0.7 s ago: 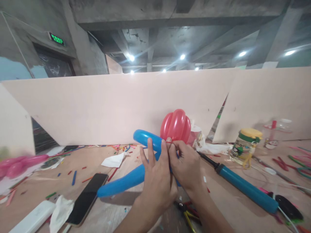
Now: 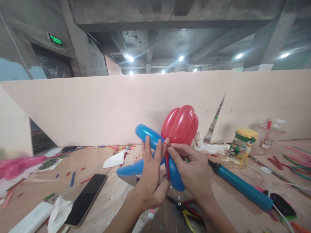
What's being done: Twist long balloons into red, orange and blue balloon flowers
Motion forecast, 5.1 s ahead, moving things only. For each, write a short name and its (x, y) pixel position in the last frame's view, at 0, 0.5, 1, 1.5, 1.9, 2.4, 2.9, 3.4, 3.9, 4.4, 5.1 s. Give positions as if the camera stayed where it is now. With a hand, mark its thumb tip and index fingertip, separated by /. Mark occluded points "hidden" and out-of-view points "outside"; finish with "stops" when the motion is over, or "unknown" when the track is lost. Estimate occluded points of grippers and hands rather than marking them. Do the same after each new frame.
red and blue balloon flower: (169, 141) (170, 142) (171, 141) (170, 142) (170, 141) (169, 139) (167, 138) (167, 137) (168, 139) (165, 138) (163, 138)
left hand: (164, 176)/(160, 142) (163, 179)/(165, 145) (163, 179)/(165, 145) (163, 181)/(167, 146) (165, 179)/(165, 144) (163, 176)/(166, 142) (164, 173)/(164, 140) (163, 171)/(167, 141) (163, 171)/(166, 143) (159, 166)/(162, 139) (155, 159)/(158, 137)
right hand: (170, 149)/(166, 147) (174, 148)/(173, 148) (172, 148)/(168, 146) (175, 147)/(174, 149) (181, 145)/(180, 148) (174, 145)/(173, 146) (177, 144)/(176, 142) (177, 145)/(176, 144) (174, 147)/(171, 148) (183, 141)/(182, 143) (186, 140)/(183, 149)

